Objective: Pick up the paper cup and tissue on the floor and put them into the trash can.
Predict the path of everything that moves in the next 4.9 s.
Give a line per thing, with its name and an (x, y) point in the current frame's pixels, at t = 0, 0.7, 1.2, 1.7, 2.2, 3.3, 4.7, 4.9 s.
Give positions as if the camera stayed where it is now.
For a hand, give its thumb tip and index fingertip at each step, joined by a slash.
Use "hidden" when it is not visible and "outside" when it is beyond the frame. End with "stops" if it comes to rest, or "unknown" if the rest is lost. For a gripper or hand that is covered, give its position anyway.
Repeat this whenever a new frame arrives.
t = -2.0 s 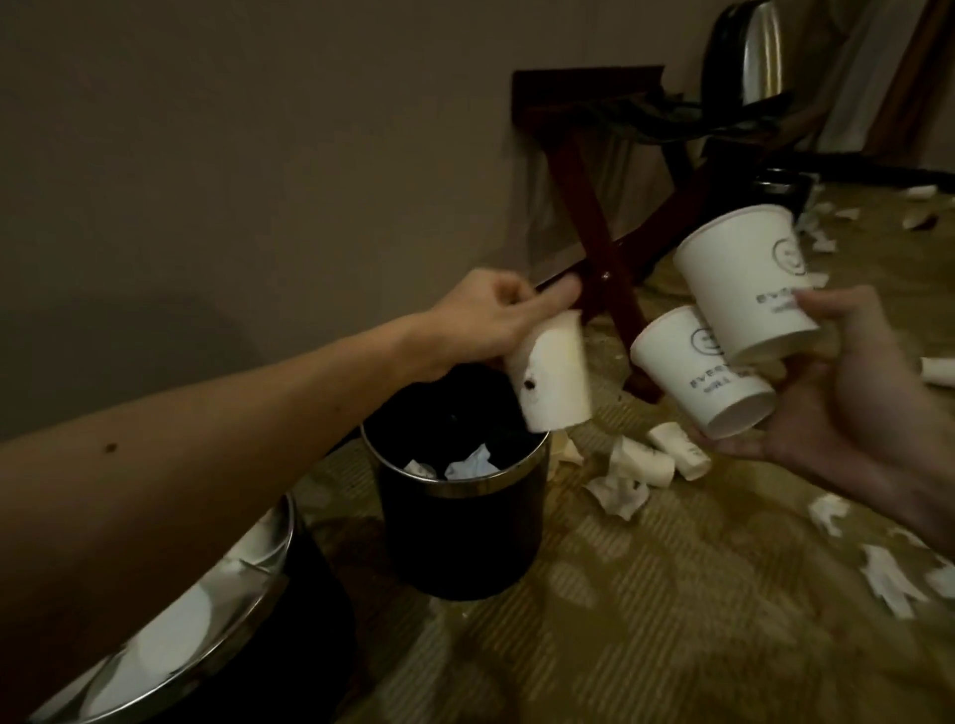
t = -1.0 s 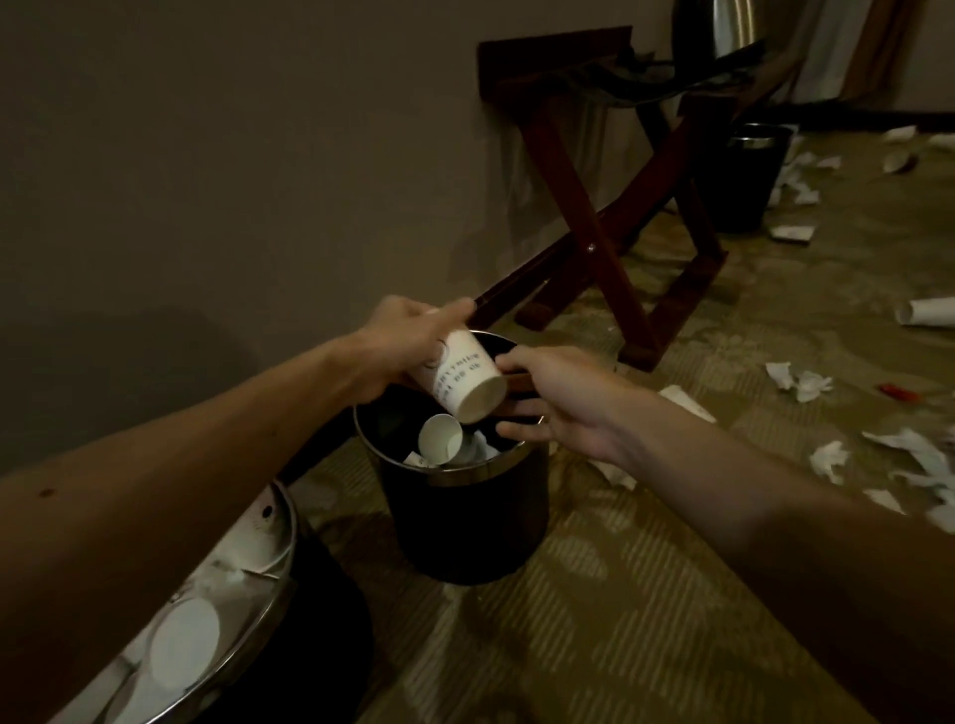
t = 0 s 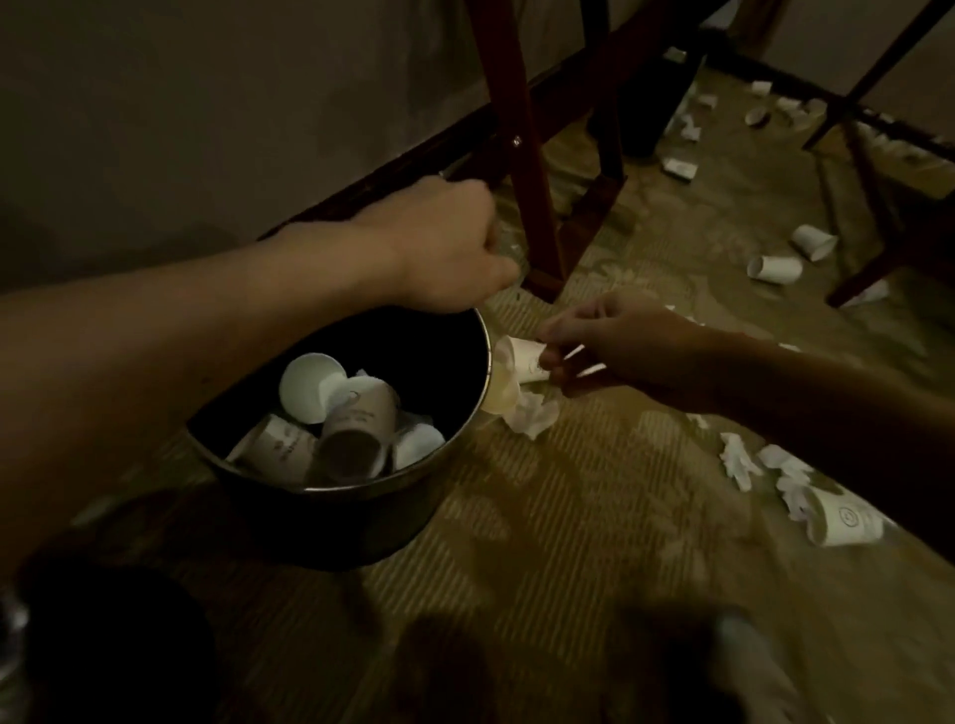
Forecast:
paper cup with cartoon logo: (522, 358) (511, 382) (482, 390) (478, 376) (510, 382) (475, 130) (348, 247) (366, 293)
squashed printed paper cup: hidden (584, 350) (607, 350) (573, 332) (631, 390) (595, 248) (328, 380) (343, 376)
smiley paper cup: hidden (515, 407) (482, 399) (550, 485) (560, 484) (474, 319) hidden hidden
left hand: (512, 264)/(472, 285) (571, 386)/(544, 354) (532, 421)/(537, 402) (543, 417)/(540, 400) (564, 410)/(529, 386) (490, 248)/(520, 256) (358, 443)/(326, 453) (389, 434)/(357, 438)
right hand: (537, 338)/(532, 355) (568, 371)/(572, 333) (542, 387)/(538, 344) (546, 384)/(542, 349) (573, 378)/(581, 377) (586, 87)/(567, 128) (395, 224)/(384, 250) (404, 279)/(419, 256)

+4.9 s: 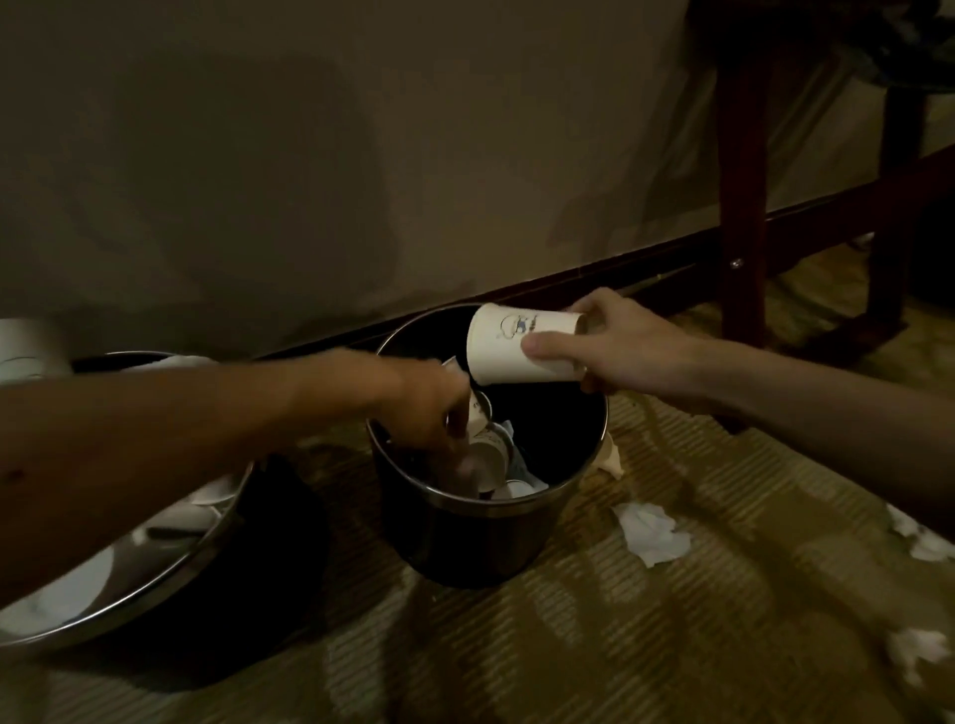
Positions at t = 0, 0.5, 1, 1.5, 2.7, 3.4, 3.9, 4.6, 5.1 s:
paper cup with cartoon logo: (522, 345) (498, 362) (454, 398) (482, 394) (482, 394) (482, 394) hidden hidden hidden
squashed printed paper cup: (470, 403) (434, 390) stops
white paper cup with small drawing: (599, 447) (599, 447) (599, 447) (599, 447) (661, 455) (716, 535) (695, 523) (842, 621) outside
crumpled white tissue: (652, 533) (652, 533) (652, 533) (652, 533) (652, 533) (665, 554) (699, 557) (750, 561) (877, 636)
small crumpled tissue: (610, 460) (610, 460) (610, 460) (610, 460) (610, 460) (610, 460) (602, 461) (752, 561) (882, 637)
left hand: (471, 460)/(449, 453) (475, 363)/(482, 338) (439, 377)/(428, 381) (588, 298)/(563, 306) (668, 453)/(663, 461) (669, 529)/(664, 558) (615, 449)/(591, 443) (757, 558)/(768, 571) (915, 606)/(891, 620)
right hand: (521, 338)/(555, 325) (495, 321)/(516, 305) (464, 382)/(474, 377) (599, 332)/(594, 352) (651, 483)/(664, 421) (712, 518)/(688, 520) (691, 508)/(670, 509) (859, 606)/(796, 595) outside

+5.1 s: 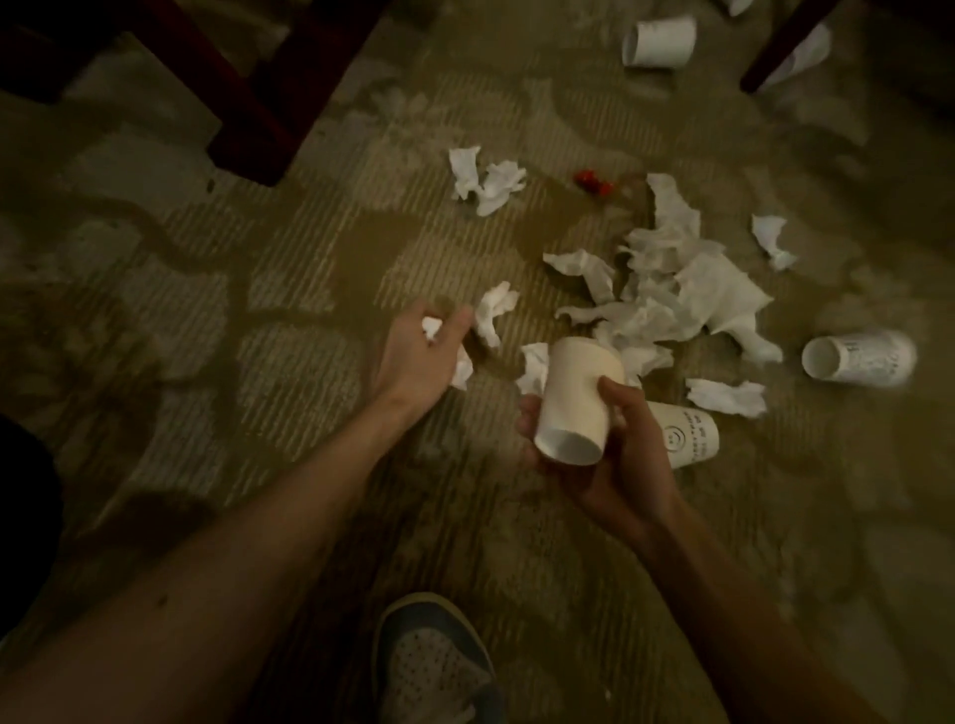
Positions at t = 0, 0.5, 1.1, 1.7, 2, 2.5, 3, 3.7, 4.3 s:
white paper cup with small drawing: (577, 400) (686, 404) (739, 411) (745, 426) (657, 413) (83, 265) hidden outside hidden
crumpled white tissue: (451, 355) (512, 357) (549, 390) (589, 425) (543, 419) outside outside hidden hidden
small crumpled tissue: (451, 355) (513, 357) (524, 378) (537, 404) (544, 419) outside outside hidden hidden
twisted white tissue: (494, 311) (512, 357) (523, 378) (536, 404) (544, 419) outside outside hidden hidden
crumpled white tissue: (533, 369) (533, 369) (605, 417) (590, 425) (543, 419) outside outside hidden hidden
left hand: (463, 306)/(455, 331) (525, 323)/(503, 334) (630, 426)/(637, 377) (613, 432)/(600, 439) (561, 419)/(556, 406) outside outside outside unknown
right hand: (591, 387)/(537, 395) (699, 385)/(642, 393) (760, 393)/(696, 396) (763, 406)/(717, 408) (667, 399)/(632, 394) (52, 268)/(107, 267) unknown

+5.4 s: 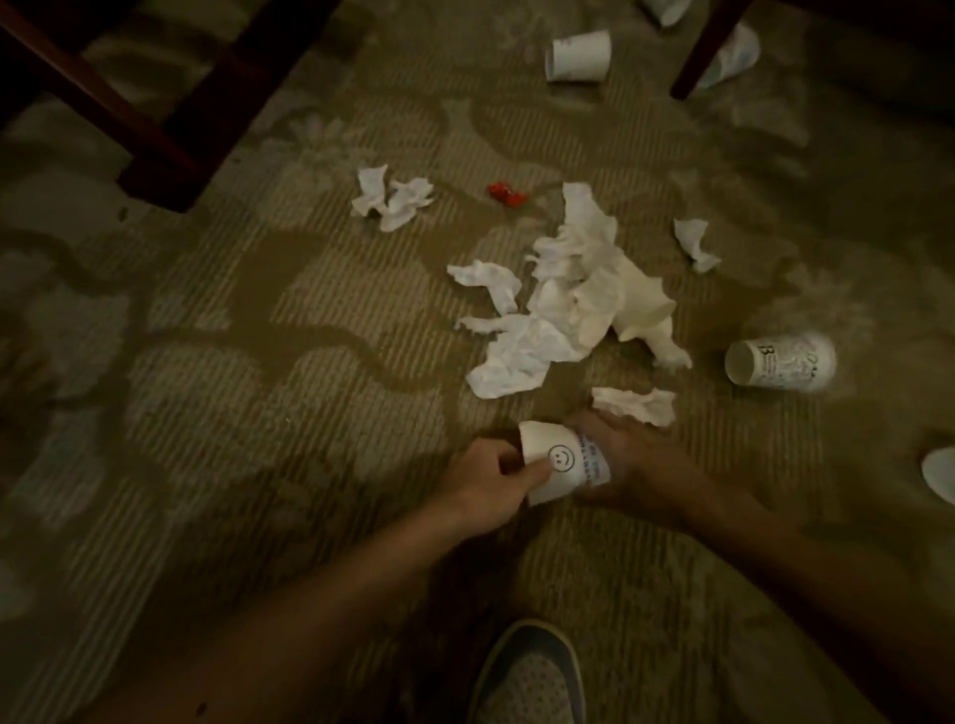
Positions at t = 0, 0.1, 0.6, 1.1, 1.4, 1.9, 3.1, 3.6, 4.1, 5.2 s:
smiley paper cup: (563, 460) (560, 451) (552, 386) (586, 397) (558, 399) (447, 387) (426, 350) (427, 348) (414, 345) hidden
oblong crumpled tissue: (634, 405) (634, 405) (634, 405) (659, 403) (615, 414) hidden hidden hidden hidden hidden
large crumpled white tissue: (512, 358) (512, 358) (512, 358) (512, 358) (512, 358) (530, 340) (533, 332) (542, 347) (509, 301) outside
bent strip of tissue: (488, 282) (488, 282) (488, 282) (488, 282) (488, 282) (488, 282) (488, 282) (488, 282) (492, 276) outside
left hand: (549, 458)/(536, 468) (547, 454)/(543, 457) (585, 360)/(560, 358) (635, 385)/(582, 358) (602, 412)/(557, 349) (485, 385)/(455, 345) (451, 331)/(448, 335) (450, 331)/(446, 333) (437, 321)/(436, 334) unknown
right hand: (560, 492)/(558, 415) (556, 484)/(560, 415) (538, 403)/(536, 417) (636, 395)/(614, 389) (604, 421)/(615, 409) (516, 376)/(519, 353) (511, 348)/(537, 331) (532, 352)/(547, 337) (498, 309)/(513, 292) outside

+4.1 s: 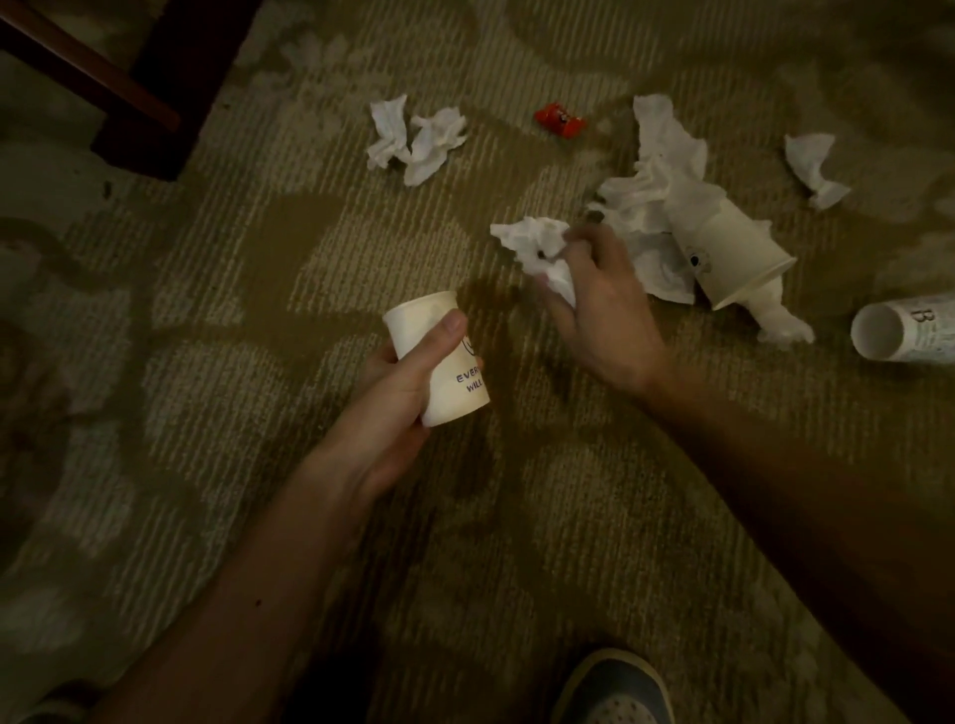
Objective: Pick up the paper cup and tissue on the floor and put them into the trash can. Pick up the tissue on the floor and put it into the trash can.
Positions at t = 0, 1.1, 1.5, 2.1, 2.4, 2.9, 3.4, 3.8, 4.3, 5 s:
smiley paper cup: (439, 358) hidden outside outside outside outside hidden hidden hidden hidden
V-shaped crumpled tissue: (415, 140) (415, 140) (415, 140) (415, 140) (415, 140) (415, 140) (415, 140) (415, 140) (418, 153) (427, 174)

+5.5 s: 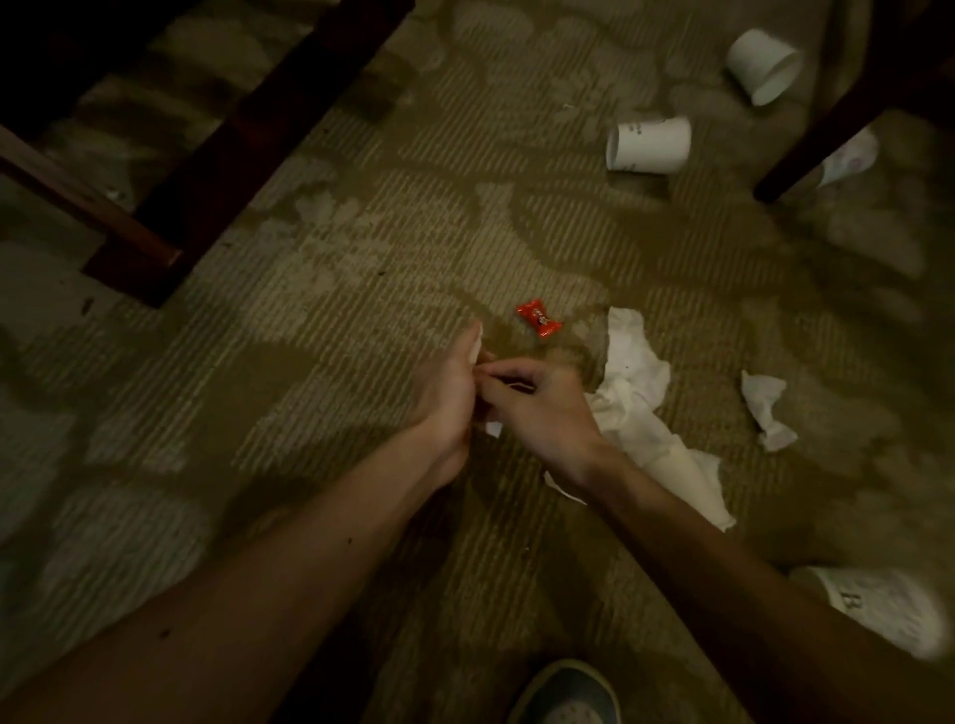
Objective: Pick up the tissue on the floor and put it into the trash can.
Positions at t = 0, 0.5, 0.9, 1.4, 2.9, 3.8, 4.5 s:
V-shaped crumpled tissue: (482, 373) (454, 413) (469, 405) (514, 361) hidden (521, 385) (525, 413)
red candy wrapper: (537, 318) (524, 310) (529, 309) (539, 384) hidden (496, 365) (528, 400)
long white tissue: (633, 363) (633, 363) (633, 363) (633, 363) (563, 347) (532, 376) (539, 379)
flat white tissue: (564, 484) (564, 484) (564, 484) (564, 484) (564, 484) (593, 473) (585, 400)
left hand: (476, 327)/(503, 362) (467, 354)/(471, 368) (480, 346)/(494, 345) (553, 336)/(566, 379) (581, 313)/(606, 340) (550, 324)/(548, 368) (541, 322)/(564, 364)
right hand: (470, 381)/(461, 375) (516, 315)/(526, 304) (526, 308)/(526, 313) (547, 395)/(529, 406) (611, 337)/(566, 352) (557, 466)/(546, 393) (594, 372)/(610, 363)

